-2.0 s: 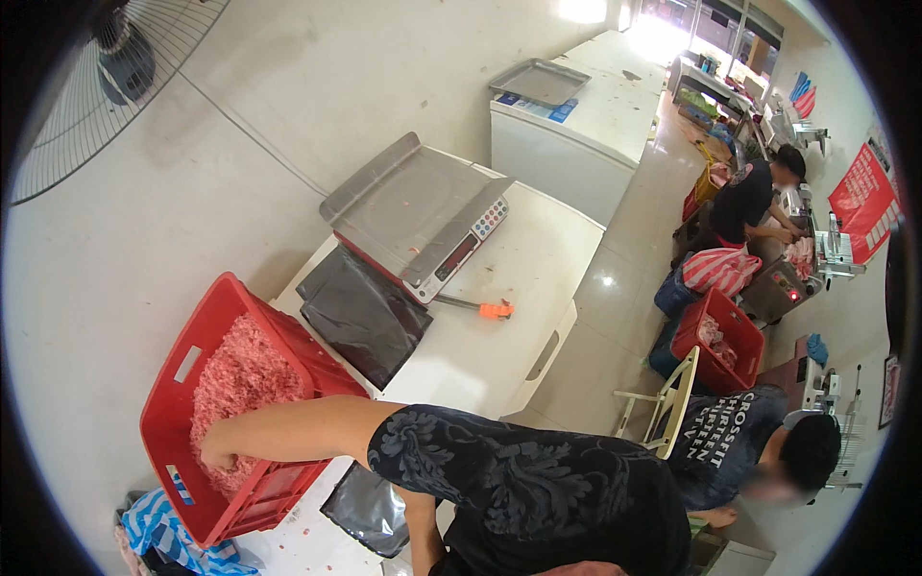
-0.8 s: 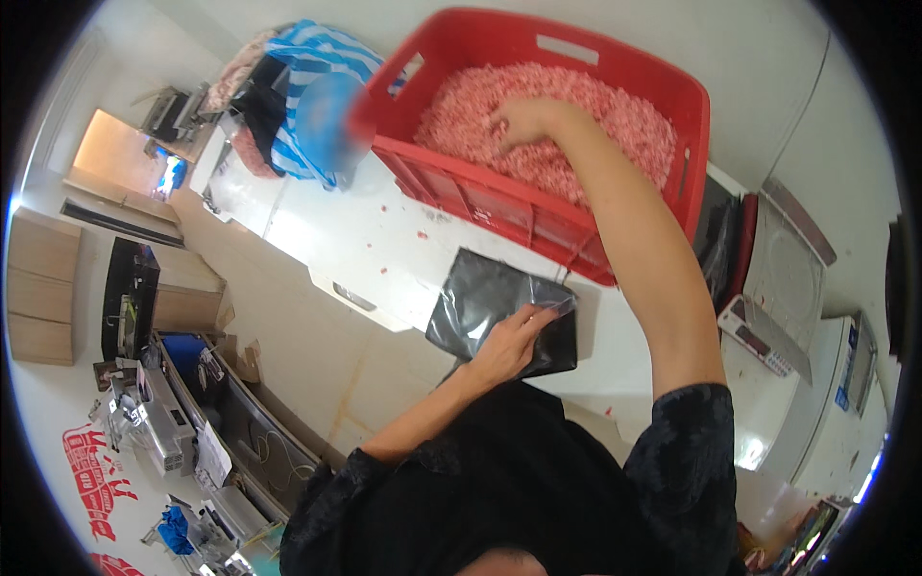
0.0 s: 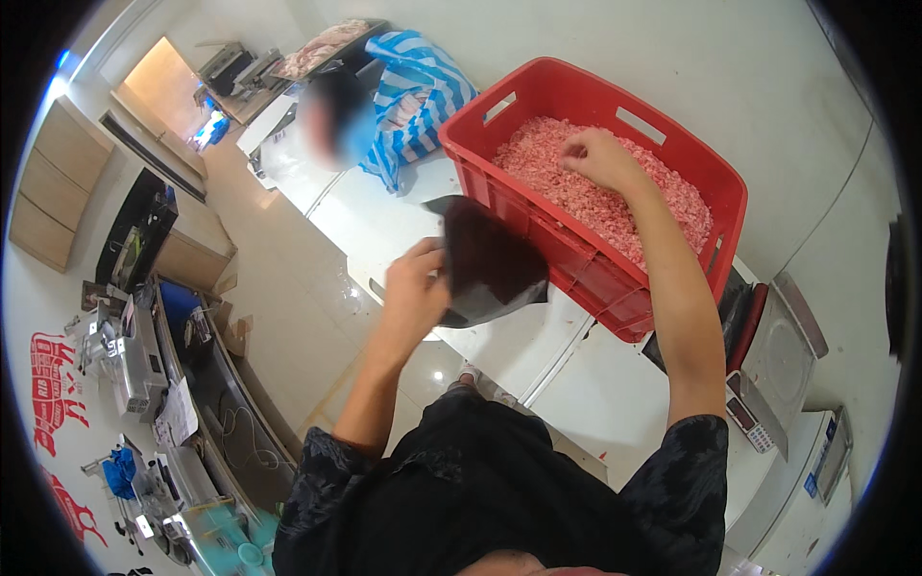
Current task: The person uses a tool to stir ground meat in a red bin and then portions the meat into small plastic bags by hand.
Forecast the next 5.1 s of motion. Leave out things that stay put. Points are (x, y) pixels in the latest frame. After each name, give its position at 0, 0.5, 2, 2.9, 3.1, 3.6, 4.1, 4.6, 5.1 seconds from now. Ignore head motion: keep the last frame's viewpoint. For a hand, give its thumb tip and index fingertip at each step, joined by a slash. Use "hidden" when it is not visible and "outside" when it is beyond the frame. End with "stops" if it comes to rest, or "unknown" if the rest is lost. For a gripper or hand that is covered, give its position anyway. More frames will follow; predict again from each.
black and clear plastic bag: (487, 265) (522, 306) (518, 316) (377, 132) (372, 153) (427, 185) (438, 210) (457, 196) (442, 211)
handful of ground meat: hidden hidden hidden hidden hidden hidden hidden (619, 233) (530, 165)
left hand: (443, 274)/(458, 251) (507, 273)/(532, 249) (489, 345)/(516, 324) (365, 181)/(398, 163) (375, 193)/(406, 180) (414, 222)/(439, 207) (412, 249)/(439, 227) (455, 219)/(477, 194) (458, 217)/(475, 187)
right hand: (561, 165)/(564, 158) (568, 283)/(546, 272) (508, 360)/(502, 358) (576, 218)/(578, 160) (555, 240)/(560, 187) (567, 256)/(546, 230) (597, 280)/(565, 256) (607, 247)/(600, 235) (518, 176)/(516, 166)

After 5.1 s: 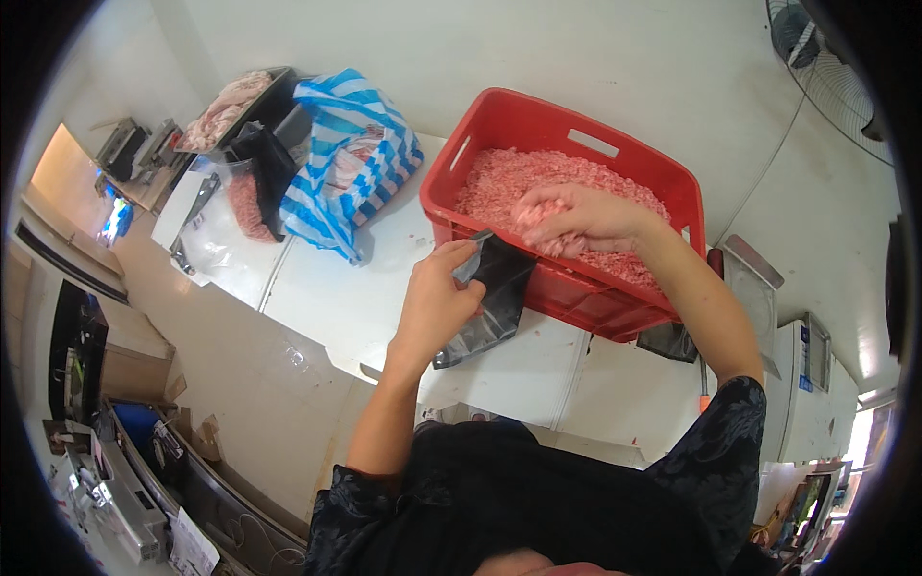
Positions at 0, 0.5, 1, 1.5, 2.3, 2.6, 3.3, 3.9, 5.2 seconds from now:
black and clear plastic bag: (487, 298) (436, 318) (424, 297) (435, 296) (448, 292) (452, 293) (459, 278) (467, 285) (470, 285)
handful of ground meat: (542, 222) (436, 265) (414, 328) (421, 302) (433, 299) (437, 300) hidden hidden hidden
left hand: (472, 287)/(475, 249) (419, 283)/(420, 245) (394, 298)/(406, 250) (399, 319)/(409, 263) (415, 330)/(430, 277) (420, 330)/(434, 277) (417, 287)/(452, 210) (424, 263)/(471, 217) (431, 272)/(464, 210)
right hand: (535, 237)/(523, 224) (430, 281)/(425, 259) (476, 241)/(465, 225) (551, 247)/(560, 207) (524, 249)/(540, 216) (535, 240)/(538, 226) (547, 252)/(577, 234) (535, 264)/(558, 211) (494, 280)/(476, 271)

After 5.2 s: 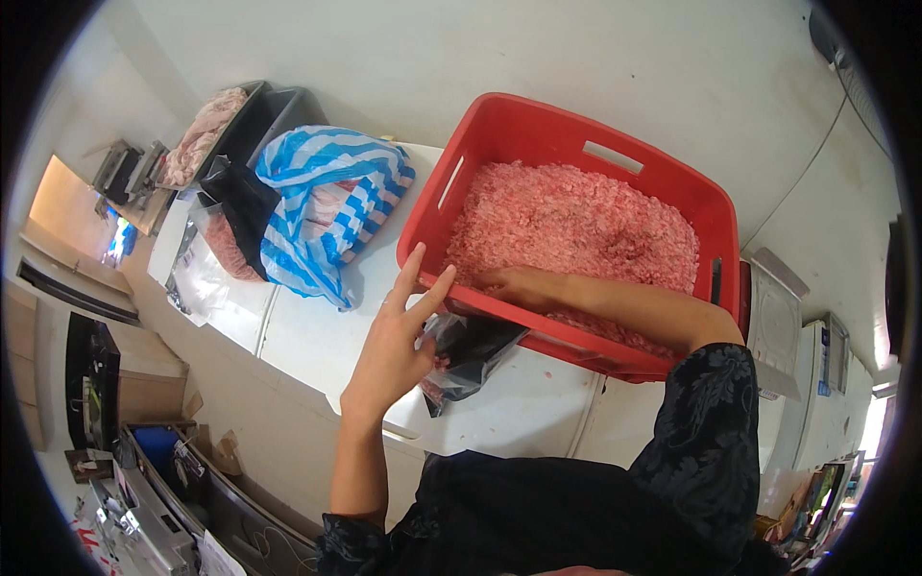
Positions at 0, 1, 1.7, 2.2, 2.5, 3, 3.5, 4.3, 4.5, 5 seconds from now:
black and clear plastic bag: (465, 356) (455, 353) (440, 374) (428, 371) (433, 365) (412, 375) (420, 381) (401, 373) (405, 365) (424, 366)
handful of ground meat: hidden (585, 244) (449, 327) (425, 331) (422, 337) hidden hidden hidden hidden hidden
left hand: (421, 337)/(453, 268) (425, 377)/(434, 332) (436, 365)/(393, 296) (447, 369)/(380, 299) (432, 365)/(378, 296) (387, 372)/(389, 302) (377, 365)/(399, 304) (370, 369)/(361, 331) (370, 367)/(368, 323) (394, 373)/(400, 342)
right hand: (498, 315)/(478, 305) (552, 224)/(542, 235) (406, 338)/(425, 339) (392, 301)/(394, 320) (395, 323)/(394, 329) (432, 367)/(409, 339) (428, 342)/(401, 329) (542, 306)/(553, 249) (563, 312)/(567, 243) (544, 313)/(545, 253)

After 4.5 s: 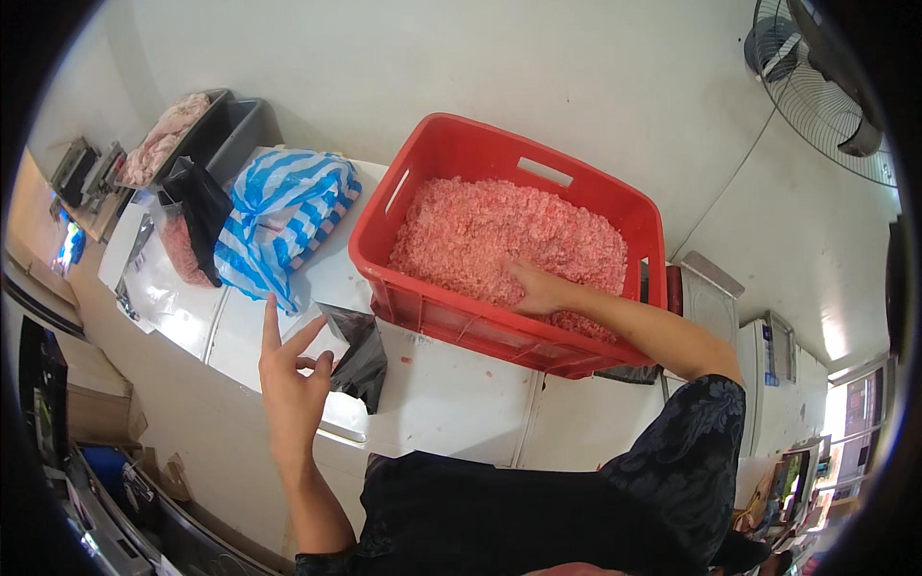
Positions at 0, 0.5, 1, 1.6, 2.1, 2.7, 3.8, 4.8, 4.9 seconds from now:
black and clear plastic bag: (353, 357) (371, 355) (358, 354) (364, 341) (366, 346) (354, 347) (369, 341) (375, 353) (368, 355)
left hand: (320, 360)/(319, 316) (344, 362)/(350, 330) (348, 378)/(340, 339) (355, 392)/(354, 341) (358, 399)/(361, 346) (348, 390)/(327, 324) (354, 361)/(340, 319) (367, 361)/(334, 295) (362, 361)/(332, 298)
right hand: (499, 317)/(502, 254) (481, 318)/(481, 263) (475, 318)/(445, 278) (448, 323)/(422, 291) (444, 325)/(422, 299) (468, 327)/(447, 309) (483, 312)/(472, 307) (362, 281)/(349, 287) (353, 291)/(347, 286)

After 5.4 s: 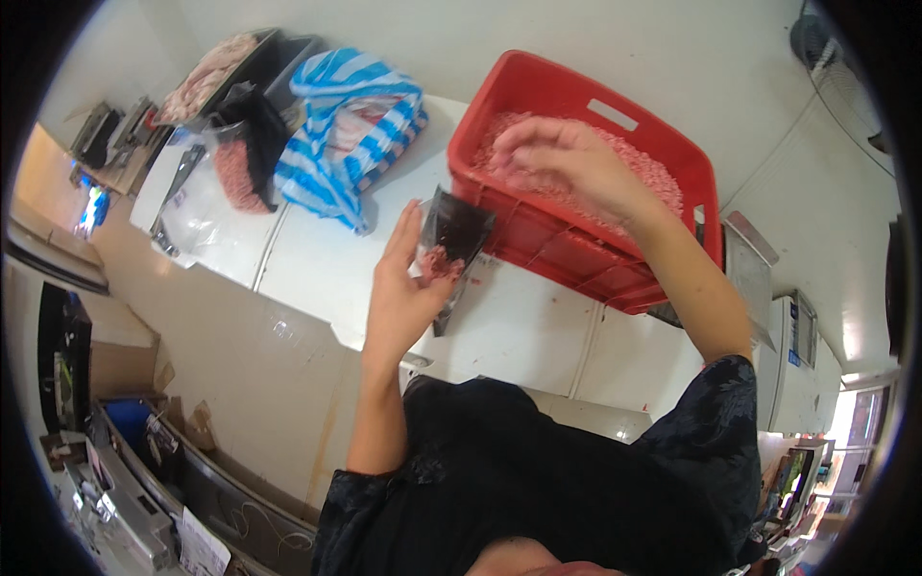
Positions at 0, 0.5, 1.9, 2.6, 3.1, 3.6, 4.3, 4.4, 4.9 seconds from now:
black and clear plastic bag: (451, 256) (453, 271) (495, 241) stops
left hand: (441, 271)/(418, 203) (434, 285)/(451, 242) (450, 247)/(491, 200) (454, 253)/(513, 220) (456, 249)/(516, 221) (464, 247)/(513, 226) (457, 246)/(505, 233) stops
right hand: (522, 152)/(502, 145) (617, 195)/(610, 140) (648, 241)/(640, 219) (619, 257)/(613, 211) (598, 222)/(614, 198) (594, 215)/(632, 213) (573, 213)/(595, 208) (587, 207)/(603, 201) (583, 189)/(619, 191)

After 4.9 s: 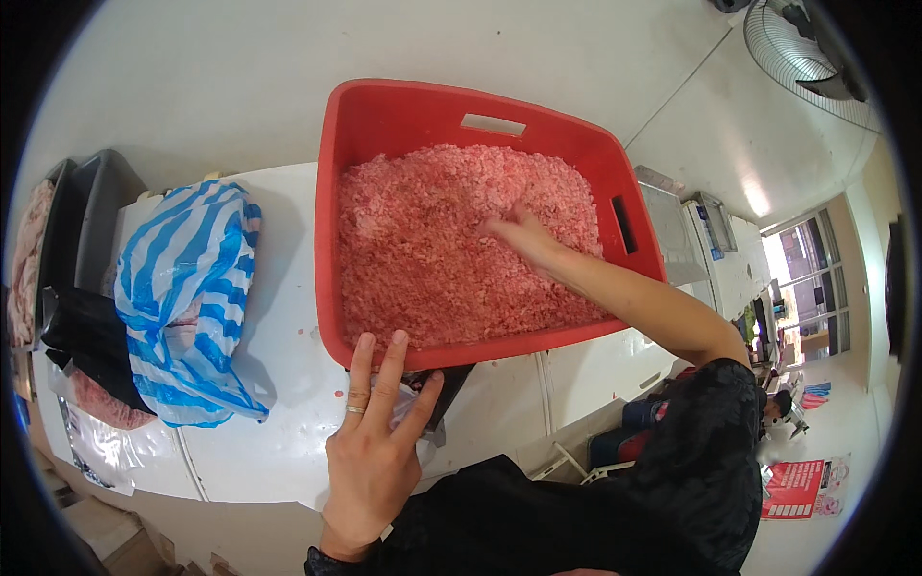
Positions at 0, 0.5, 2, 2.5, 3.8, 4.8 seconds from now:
right hand: (478, 227)/(513, 200) (506, 193)/(524, 205) (477, 256)/(492, 226) (452, 225)/(490, 224) (448, 229)/(479, 216) (423, 235)/(451, 215)

